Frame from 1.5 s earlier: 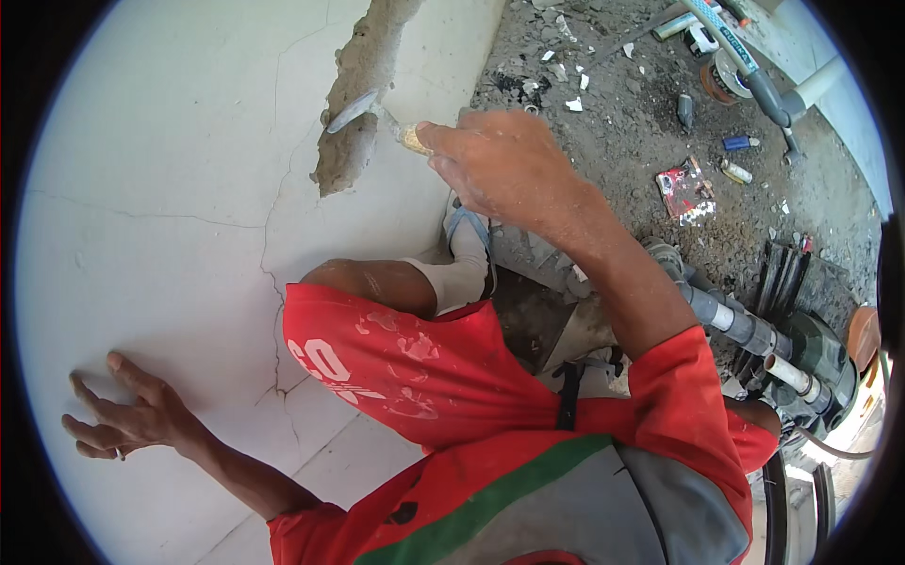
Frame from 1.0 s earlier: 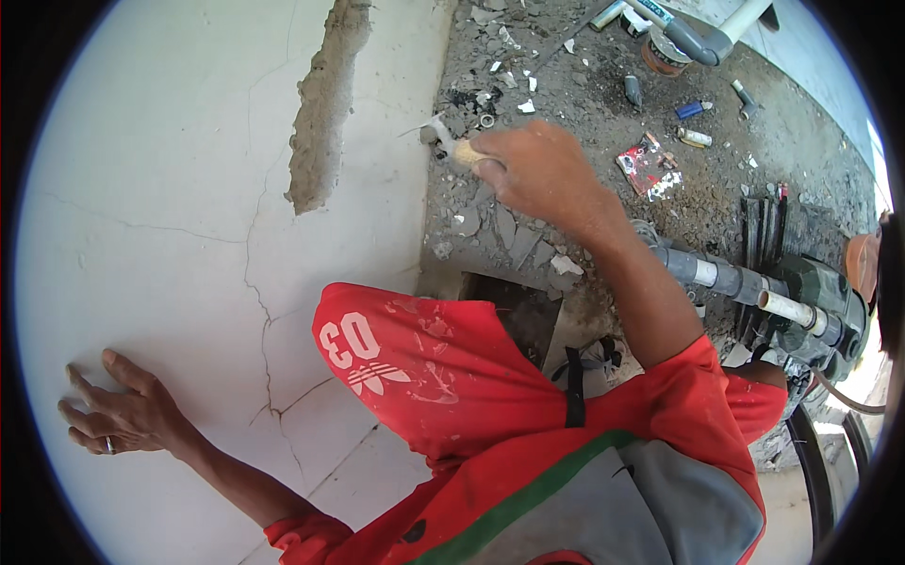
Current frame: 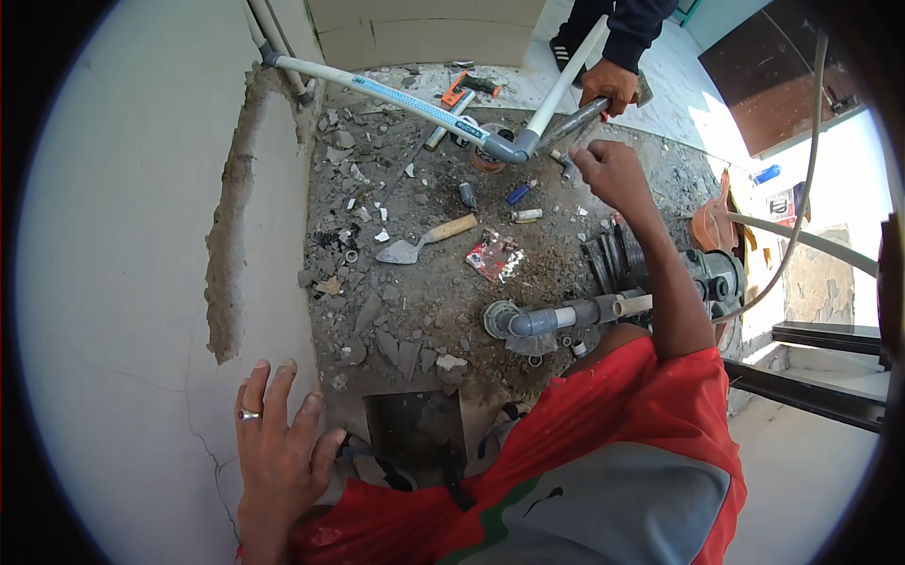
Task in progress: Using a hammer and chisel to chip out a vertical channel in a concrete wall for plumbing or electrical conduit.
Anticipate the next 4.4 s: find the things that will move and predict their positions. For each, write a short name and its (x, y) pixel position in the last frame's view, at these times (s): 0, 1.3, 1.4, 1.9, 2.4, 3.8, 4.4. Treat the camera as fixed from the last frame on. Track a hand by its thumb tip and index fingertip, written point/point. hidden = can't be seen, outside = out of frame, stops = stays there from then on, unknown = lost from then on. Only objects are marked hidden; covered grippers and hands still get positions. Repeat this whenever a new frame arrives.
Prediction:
metal hatchet-style hammer: (583, 117) (464, 343) (442, 342) (440, 345) (466, 285) (339, 307) (457, 311)
chisel with orange hand guard: (594, 120) (430, 304) (404, 306) (285, 296) (247, 238) (250, 244) (248, 236)
left hand: (329, 428)/(312, 394) (413, 301)/(445, 298) (422, 303)/(414, 303) (302, 292)/(297, 280) (269, 241)/(265, 226) (276, 260)/(275, 242) (264, 243)/(272, 226)
right hand: (572, 144)/(590, 163) (442, 410)/(436, 391) (426, 385)/(416, 364) (424, 375)/(429, 370) (418, 314)/(388, 321) (333, 330)/(349, 347) (440, 316)/(400, 326)

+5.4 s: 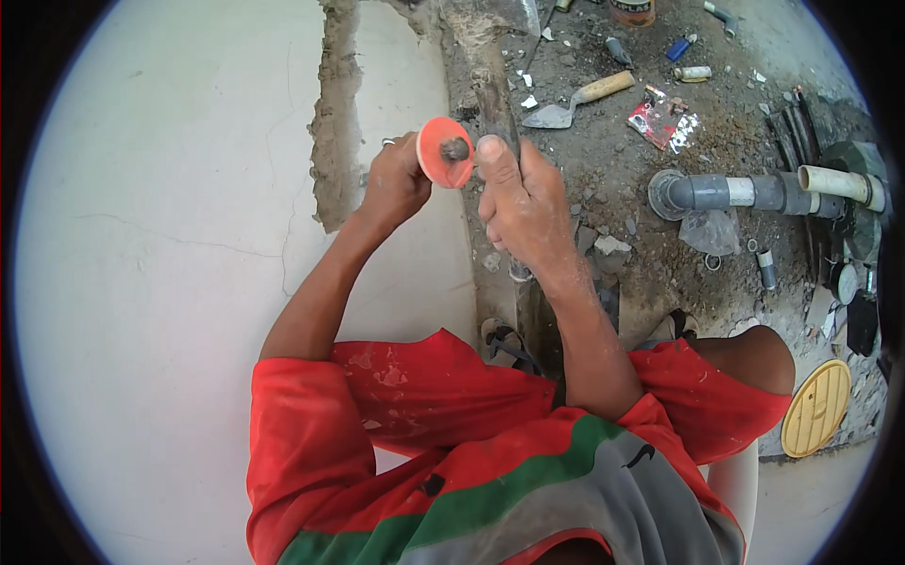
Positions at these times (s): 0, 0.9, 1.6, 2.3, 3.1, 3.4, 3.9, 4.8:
metal hatchet-style hammer: (496, 120) (355, 226) (367, 240) (447, 94) (451, 194) (634, 184) (464, 203) (705, 96)
chisel with orange hand guard: (413, 161) (222, 332) (235, 301) (308, 159) (396, 139) (399, 136) (398, 134) (392, 149)
left hand: (416, 154)/(428, 140) (220, 294)/(214, 300) (239, 259)/(231, 268) (342, 145)/(335, 145) (427, 127)/(419, 113) (423, 120)/(423, 106) (414, 122)/(414, 109) (410, 137)/(410, 126)
right hand: (471, 146)/(489, 175) (365, 223)/(374, 234) (364, 234)/(376, 256) (424, 136)/(452, 140) (440, 218)/(461, 221) (532, 167)/(537, 174) (479, 207)/(489, 221) (603, 113)/(597, 125)

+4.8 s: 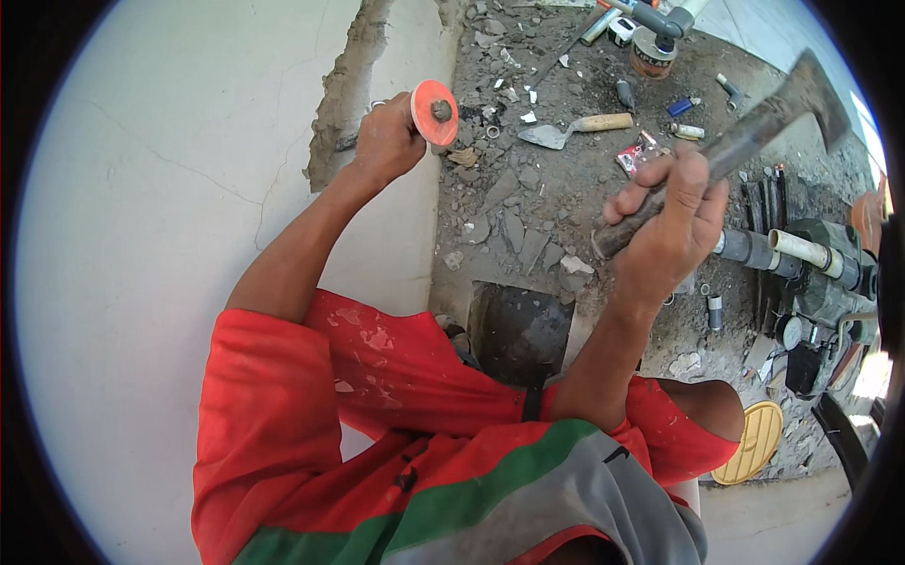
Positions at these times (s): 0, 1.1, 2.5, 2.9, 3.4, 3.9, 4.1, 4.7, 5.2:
metal hatchet-style hammer: (721, 158) (504, 160) (599, 185) (566, 187) (711, 178) (668, 198) (474, 207) (553, 180) (558, 213)
chisel with orange hand guard: (399, 124) (393, 126) (395, 134) (412, 162) (404, 149) (403, 143) (402, 149) (428, 170) (412, 143)
left hand: (420, 117)/(424, 107) (411, 122)/(417, 108) (415, 120)/(420, 110) (440, 172)/(455, 162) (432, 141)/(431, 128) (424, 135)/(428, 123) (423, 139)/(430, 126) (451, 172)/(454, 157) (434, 134)/(431, 128)
right hand: (640, 147)/(624, 155) (480, 188)/(487, 212) (533, 198)/(532, 214) (523, 212)/(530, 224) (684, 183)/(652, 190) (575, 196)/(567, 212) (470, 242)/(479, 254) (509, 216)/(520, 228) (520, 236)/(522, 240)

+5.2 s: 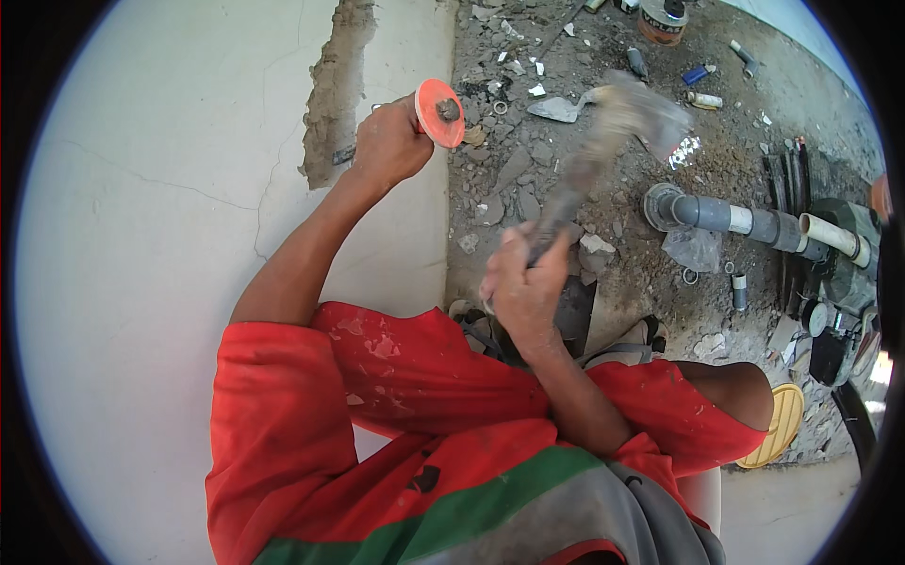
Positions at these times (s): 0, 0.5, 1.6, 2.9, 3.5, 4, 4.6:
metal hatchet-style hammer: (568, 195) (493, 194) (490, 209) (503, 183) (589, 144) (495, 154) (604, 147)
chisel with orange hand guard: (402, 130) (389, 137) (394, 141) (384, 144) (398, 92) (387, 85) (398, 80)
left hand: (425, 118)/(421, 112) (412, 123)/(420, 107) (407, 134)/(415, 126) (400, 145)/(409, 133) (430, 84)/(426, 74) (405, 77)/(411, 66) (415, 75)/(423, 61)
right hand: (527, 224)/(531, 227) (483, 236)/(498, 236) (497, 253)/(510, 252) (475, 256)/(491, 247) (538, 201)/(551, 197) (478, 203)/(491, 201) (489, 173)/(499, 175)

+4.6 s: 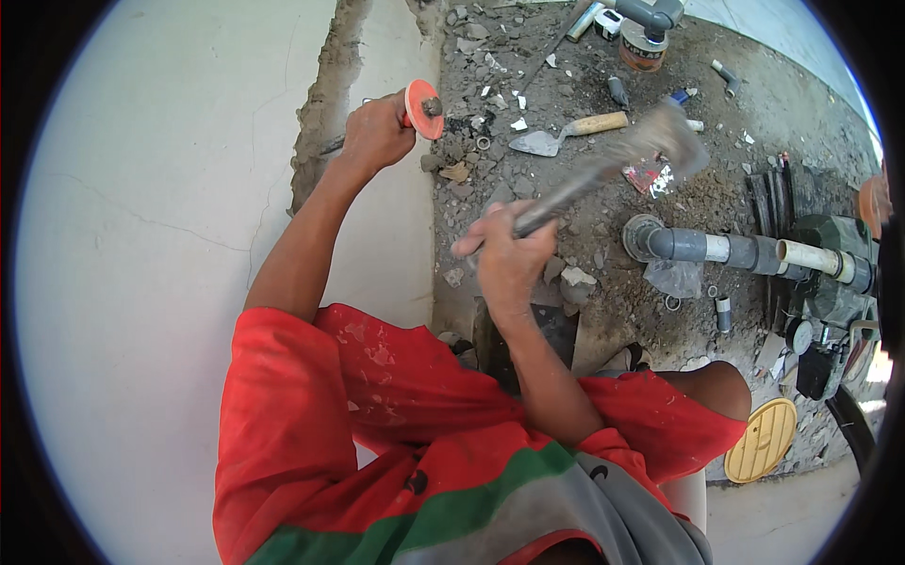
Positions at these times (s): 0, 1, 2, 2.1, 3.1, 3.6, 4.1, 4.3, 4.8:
metal hatchet-style hammer: (577, 188) (601, 143) (444, 226) (441, 230) (531, 167) (459, 189) (557, 152) (443, 197) (441, 195)
chisel with orange hand guard: (387, 123) (370, 142) (380, 143) (373, 143) (390, 112) (369, 124) (367, 125) (386, 119) (375, 131)
left hand: (402, 117)/(411, 104) (409, 134)/(398, 128) (403, 135)/(404, 130) (399, 133)/(401, 128) (426, 106)/(424, 97) (400, 118)/(400, 111) (395, 117)/(388, 113) (403, 111)/(403, 106) (409, 116)/(397, 109)
right hand: (468, 216)/(478, 218) (547, 186)/(554, 191) (433, 267)/(447, 262) (435, 269)/(449, 264) (493, 228)/(503, 222) (450, 244)/(460, 237) (493, 208)/(506, 206) (444, 230)/(464, 228) (425, 258)/(435, 250)

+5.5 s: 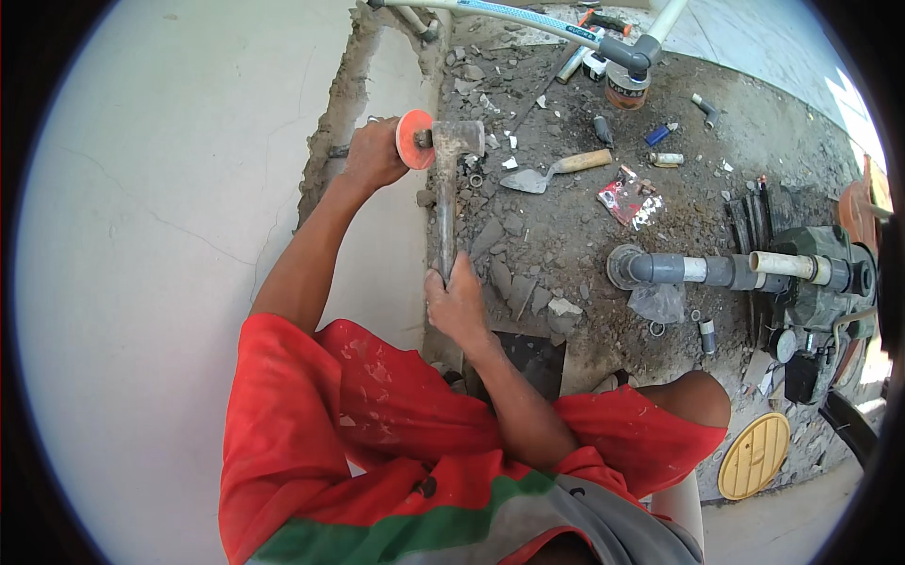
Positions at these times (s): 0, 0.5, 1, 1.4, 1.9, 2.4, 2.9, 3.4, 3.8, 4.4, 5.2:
metal hatchet-style hammer: (445, 223) (452, 228) (500, 201) (622, 213) (452, 203) (538, 171) (532, 180) (502, 182) (643, 212) (432, 206) (580, 172)
chisel with orange hand guard: (380, 145) (376, 150) (395, 157) (373, 133) (385, 131) (383, 142) (369, 138) (399, 139) (389, 129) (382, 131) (382, 118)
left hand: (415, 144)/(407, 134) (402, 141)/(400, 133) (426, 160)/(420, 150) (406, 128)/(396, 120) (412, 127)/(405, 120) (410, 135)/(405, 128) (398, 133)/(392, 128) (429, 143)/(423, 132) (415, 125)/(410, 120) (409, 128)/(405, 124) (411, 117)/(402, 110)
right hand: (443, 262)/(454, 257) (430, 266)/(443, 260) (460, 244)/(469, 249) (518, 206)/(524, 210) (451, 233)/(460, 235) (486, 220)/(497, 220) (447, 238)/(457, 236) (461, 223)/(469, 232) (534, 186)/(551, 187) (423, 247)/(430, 249) (490, 204)/(500, 204)

